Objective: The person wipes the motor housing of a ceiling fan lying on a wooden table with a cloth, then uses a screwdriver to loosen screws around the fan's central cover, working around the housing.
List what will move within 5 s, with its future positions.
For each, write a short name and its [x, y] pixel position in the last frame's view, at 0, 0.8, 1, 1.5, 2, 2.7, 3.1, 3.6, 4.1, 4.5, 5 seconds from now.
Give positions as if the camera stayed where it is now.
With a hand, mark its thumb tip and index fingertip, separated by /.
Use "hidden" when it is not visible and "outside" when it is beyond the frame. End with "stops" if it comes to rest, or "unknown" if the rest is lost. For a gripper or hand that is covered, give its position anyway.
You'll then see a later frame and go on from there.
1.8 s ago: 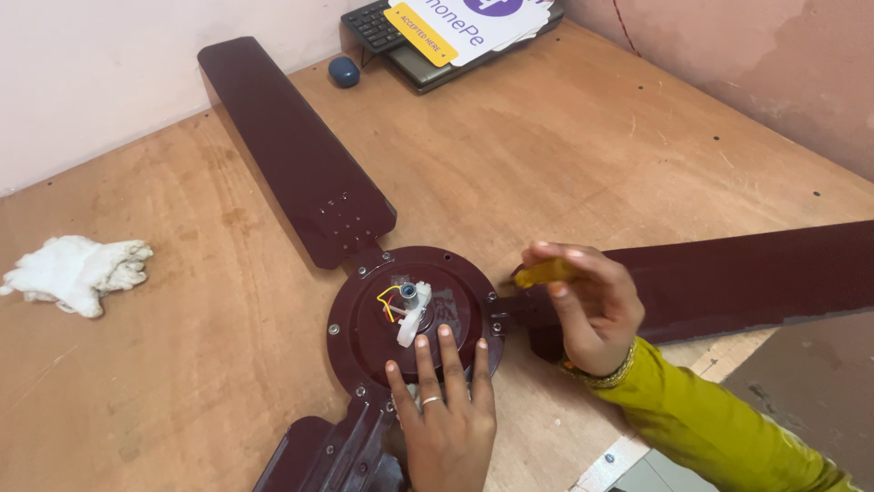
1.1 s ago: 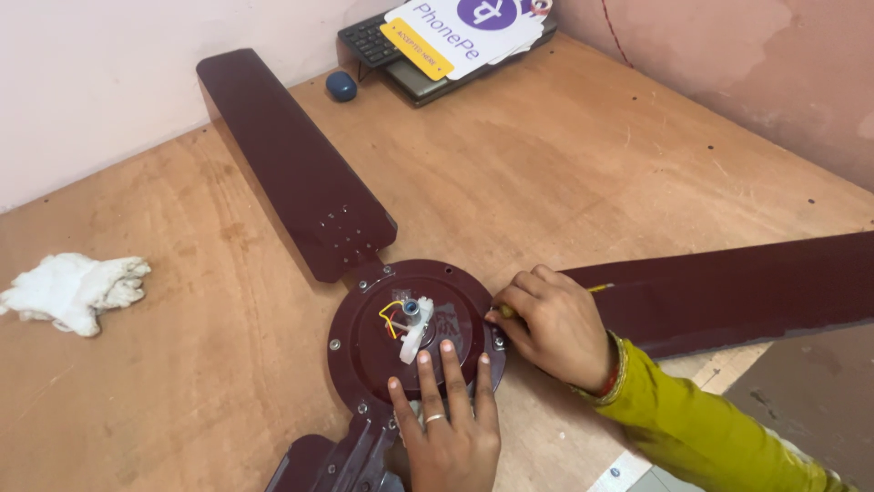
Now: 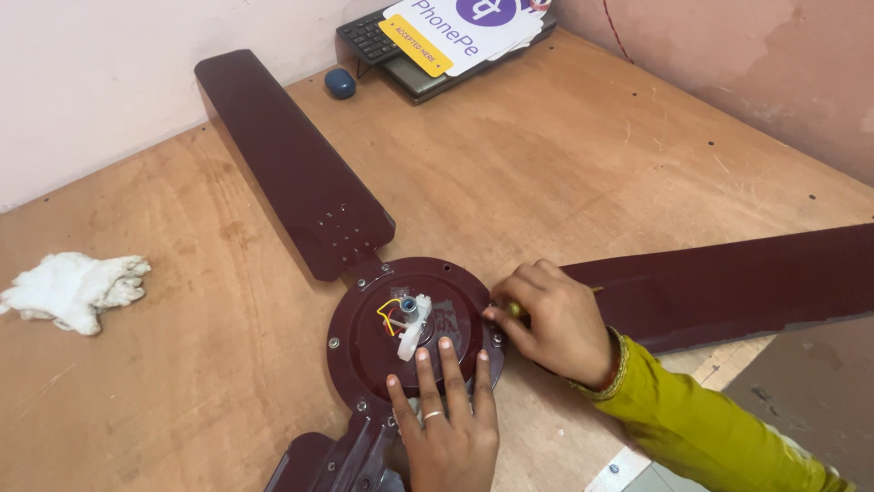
yellow-handled screwdriver: [527, 306] [518, 309] [526, 307] [526, 373] [570, 322] [549, 323] [551, 327] [545, 349] [502, 341] [506, 334] [511, 326]
right hand: [491, 312]/[498, 296] [491, 314]/[487, 300] [509, 299]/[498, 290] [512, 416]/[511, 408] [594, 344]/[547, 326] [572, 335]/[556, 306] [562, 351]/[556, 315] [553, 381]/[572, 317] [496, 335]/[499, 316] [482, 330]/[475, 300] [497, 334]/[487, 316]

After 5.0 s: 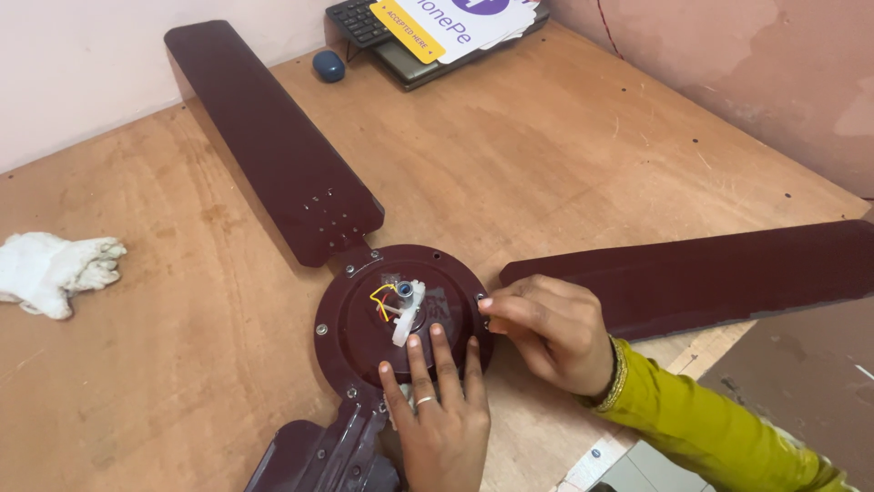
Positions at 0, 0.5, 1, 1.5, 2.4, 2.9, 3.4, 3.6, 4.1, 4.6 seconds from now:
yellow-handled screwdriver: [510, 311] [515, 304] [526, 301] [527, 298] [527, 297] [526, 299] [524, 299] [517, 300] [508, 291] [522, 304]
right hand: [496, 319]/[489, 299] [525, 300]/[513, 280] [537, 296]/[538, 273] [539, 294]/[541, 269] [538, 292]/[539, 267] [518, 309]/[527, 273] [521, 307]/[522, 294] [520, 310]/[524, 305] [504, 310]/[497, 280] [510, 317]/[521, 271]

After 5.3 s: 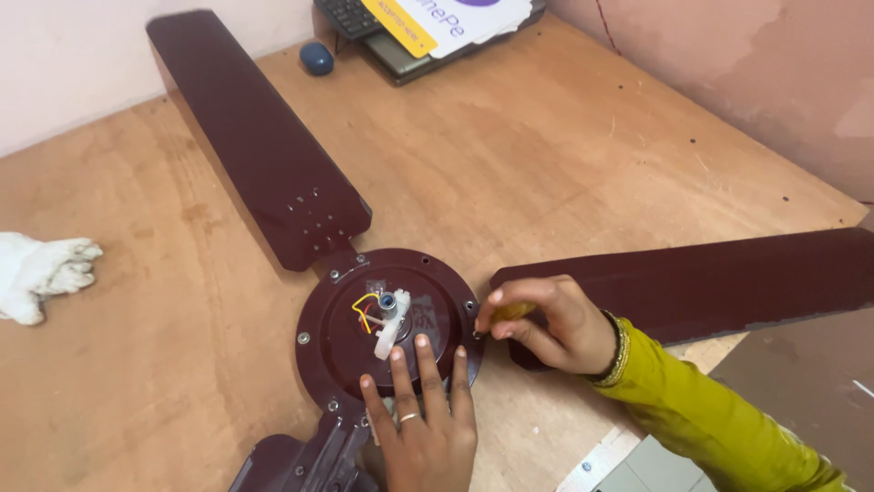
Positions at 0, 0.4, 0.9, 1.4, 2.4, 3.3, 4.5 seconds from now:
yellow-handled screwdriver: [508, 313] [495, 299] [493, 319] [490, 330] [501, 339] [489, 334] [494, 327]
right hand: [501, 323]/[496, 293] [490, 319]/[475, 281] [474, 339]/[482, 293] [478, 341]/[472, 309] [492, 359]/[476, 341] [483, 340]/[480, 311] [481, 343]/[482, 300]

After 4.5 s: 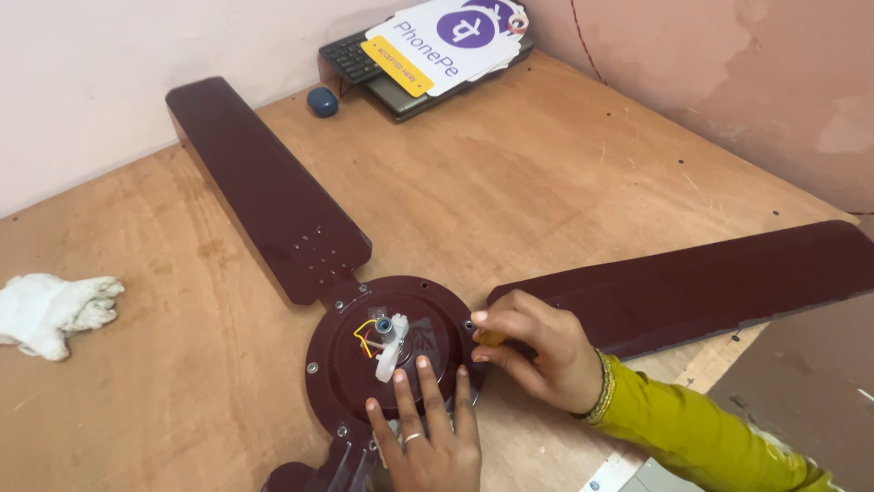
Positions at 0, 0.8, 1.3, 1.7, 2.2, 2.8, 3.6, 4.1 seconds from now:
yellow-handled screwdriver: [490, 338] [494, 341] [494, 336] [494, 341] [508, 322] [510, 313] [506, 339] [511, 351]
right hand: [480, 354]/[477, 312] [505, 347]/[502, 337] [483, 345]/[483, 317] [490, 351]/[487, 333] [502, 331]/[510, 294] [496, 326]/[508, 279] [493, 347]/[498, 322] [515, 358]/[525, 355]

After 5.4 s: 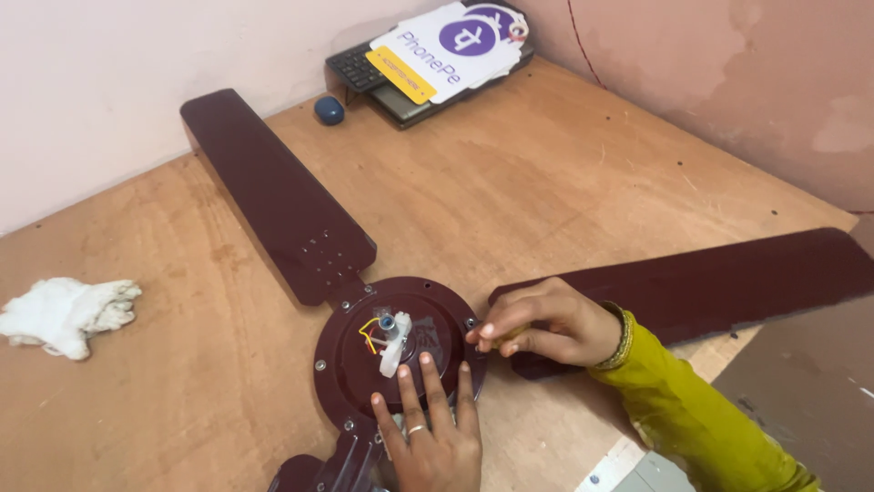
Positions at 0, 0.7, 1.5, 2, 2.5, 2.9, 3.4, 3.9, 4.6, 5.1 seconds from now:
yellow-handled screwdriver: [508, 333] [492, 351] [509, 305] [510, 303] [500, 305] [493, 337] [490, 332] [492, 334] [495, 322] [495, 325]
right hand: [506, 345]/[481, 330] [481, 390]/[473, 350] [505, 316]/[509, 275] [508, 314]/[517, 273] [491, 320]/[496, 274] [499, 340]/[495, 324] [477, 351]/[479, 306] [502, 335]/[492, 318] [487, 329]/[486, 297] [509, 328]/[505, 310]

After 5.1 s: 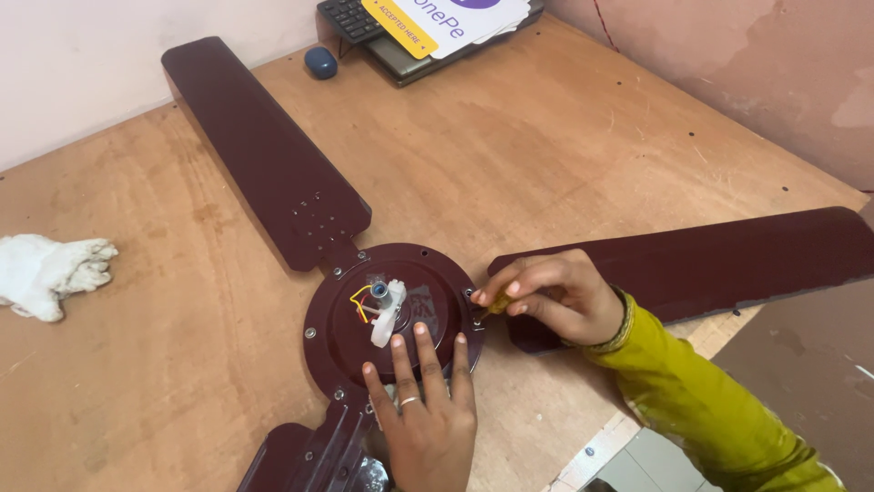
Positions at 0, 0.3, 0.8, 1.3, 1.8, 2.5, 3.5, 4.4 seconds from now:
yellow-handled screwdriver: [500, 301] [496, 308] [514, 278] [507, 277] [505, 288] [505, 295] [514, 277] [509, 305]
right hand: [514, 305]/[511, 286] [508, 337]/[506, 299] [520, 284]/[537, 237] [502, 289]/[521, 242] [494, 309]/[513, 258] [512, 314]/[521, 281] [498, 290]/[522, 238] [496, 321]/[518, 282]

